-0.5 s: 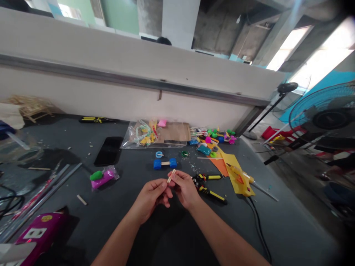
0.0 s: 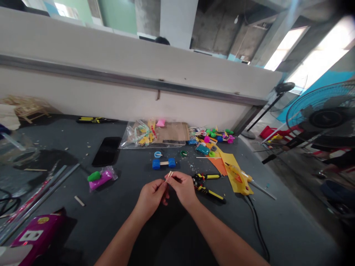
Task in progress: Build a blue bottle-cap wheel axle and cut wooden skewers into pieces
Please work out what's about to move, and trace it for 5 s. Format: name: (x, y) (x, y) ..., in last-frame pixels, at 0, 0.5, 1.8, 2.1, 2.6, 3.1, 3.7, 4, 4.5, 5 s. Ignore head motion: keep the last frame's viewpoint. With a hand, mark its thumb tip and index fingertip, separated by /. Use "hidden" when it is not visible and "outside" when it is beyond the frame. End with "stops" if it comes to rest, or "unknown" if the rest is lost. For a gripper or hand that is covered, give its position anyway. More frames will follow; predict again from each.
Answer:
pair of short wooden skewer pieces: (169, 176) (169, 177) (166, 180) (165, 181) (166, 178) (158, 175) (159, 176) (156, 176) stops
yellow and black snips: (203, 183) (203, 183) (203, 183) (203, 183) (203, 183) (200, 183) (192, 189) (184, 192) (181, 194) (180, 194)
left hand: (169, 182)/(168, 192) (163, 189)/(165, 194) (171, 184)/(170, 187) (169, 185)/(168, 191) (167, 182)/(169, 186) (160, 178)/(160, 177) (160, 178)/(159, 178) stops
right hand: (167, 178)/(165, 178) (168, 179)/(164, 178) (166, 180)/(163, 181) (166, 180)/(163, 180) (167, 178)/(164, 177) (209, 201)/(205, 174) (204, 206)/(197, 189) (195, 210)/(190, 193) (191, 213)/(187, 196) (189, 213)/(186, 198)

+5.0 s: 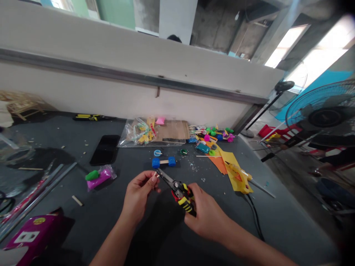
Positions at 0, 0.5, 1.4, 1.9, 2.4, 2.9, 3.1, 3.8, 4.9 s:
yellow and black snips: (181, 194) (180, 194) (180, 195) (182, 194) (179, 197) (177, 198) (177, 198) (177, 199) (205, 179)
left hand: (158, 177)/(157, 177) (158, 178)/(156, 177) (157, 176)/(156, 178) (157, 176)/(156, 178) (157, 178)/(155, 178) (157, 177)/(155, 177) (157, 178)/(155, 177) (156, 177)/(155, 177) (164, 178)/(164, 180)
right hand: (189, 213)/(187, 197) (188, 215)/(185, 195) (188, 216)/(186, 201) (188, 214)/(187, 200) (186, 220)/(186, 205) (184, 220)/(185, 204) (184, 220)/(184, 204) (184, 219)/(184, 206) (162, 175)/(157, 174)

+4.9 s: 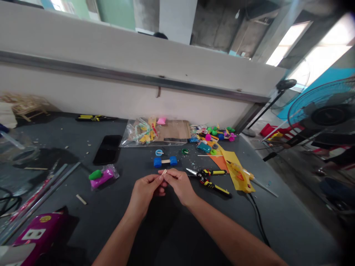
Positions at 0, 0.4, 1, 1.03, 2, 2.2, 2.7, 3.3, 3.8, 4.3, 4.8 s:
left hand: (166, 177)/(166, 179) (165, 176)/(168, 180) (165, 179)/(166, 182) (165, 179)/(167, 182) (164, 178)/(166, 182) (163, 180)/(164, 188) (166, 179)/(167, 186) (167, 181)/(169, 183) (168, 180)/(170, 181) (167, 176)/(169, 174) (167, 175)/(169, 177)
right hand: (164, 174)/(159, 173) (170, 167)/(166, 169) (170, 170)/(167, 170) (170, 170)/(167, 170) (165, 173)/(162, 173) (164, 174)/(162, 175) (164, 175)/(162, 175) (167, 171)/(165, 172) (168, 171)/(168, 173) (166, 171)/(167, 173) (168, 170)/(167, 170)

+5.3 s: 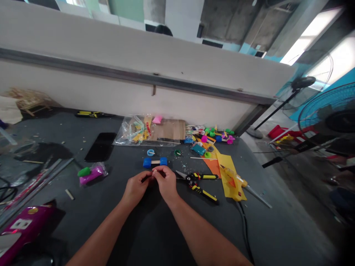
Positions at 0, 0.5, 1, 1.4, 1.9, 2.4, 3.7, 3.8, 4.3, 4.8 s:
pair of short wooden skewer pieces: (154, 172) (151, 174) (146, 171) (141, 170) (133, 165) (134, 169) (130, 172) stops
yellow and black snips: (196, 182) (196, 182) (195, 181) (196, 180) (182, 198) (161, 184) (156, 185) (155, 185) (154, 184) (157, 183)
left hand: (152, 177)/(155, 174) (152, 178)/(155, 177) (148, 176)/(149, 175) (142, 171)/(143, 170) (135, 169)/(137, 168) (134, 171)/(134, 170) (131, 173)/(130, 172) stops
right hand: (155, 172)/(153, 170) (155, 173)/(153, 171) (194, 194)/(193, 173) (195, 191)/(190, 170) (172, 206)/(171, 188) (163, 199)/(164, 189) (157, 199)/(162, 187) (156, 200)/(162, 187) (155, 200)/(160, 191) (155, 198)/(163, 187)

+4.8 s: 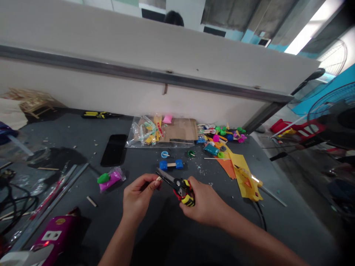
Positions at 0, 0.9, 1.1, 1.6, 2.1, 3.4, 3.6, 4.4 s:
pair of short wooden skewer pieces: (158, 180) (155, 180) (157, 179) (156, 176) (156, 169) (171, 175) (171, 177) (165, 155)
yellow and black snips: (183, 190) (178, 194) (177, 195) (178, 191) (207, 180) (213, 183) stops
left hand: (158, 181)/(158, 181) (158, 180)/(158, 181) (159, 179)/(158, 178) (157, 177)/(158, 175) (158, 172)/(159, 173) (171, 178)/(171, 183) (169, 178)/(169, 183) (157, 169)/(160, 168)
right hand: (183, 205)/(188, 193) (177, 209)/(182, 197) (176, 213)/(180, 201) (178, 203)/(181, 196) (208, 187)/(209, 174) (173, 172)/(172, 169) (175, 174)/(174, 174) (170, 150)/(168, 152)

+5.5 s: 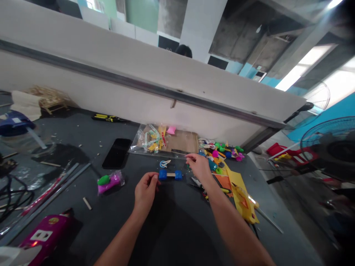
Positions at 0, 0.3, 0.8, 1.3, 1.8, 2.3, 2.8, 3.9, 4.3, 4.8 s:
long wooden skewer: (212, 173) (212, 173) (209, 168) (181, 177) (182, 172) (181, 176) (179, 181) (131, 165) (142, 159) (148, 157)
left hand: (158, 176)/(158, 177) (161, 179)/(161, 188) (163, 183)/(165, 184) (166, 189)/(171, 197) (168, 188)/(167, 194) (171, 190)/(171, 193) (173, 193)/(174, 199) (150, 177)/(152, 181) (148, 175)/(150, 171) (155, 178)/(156, 175)
right hand: (189, 159)/(186, 158) (213, 170)/(210, 170) (206, 169)/(205, 170) (193, 164)/(194, 166) (189, 165)/(190, 165) (184, 172)/(184, 172) (184, 173)/(183, 173) (170, 171)/(166, 168) (170, 161)/(170, 162) (171, 160)/(168, 161)

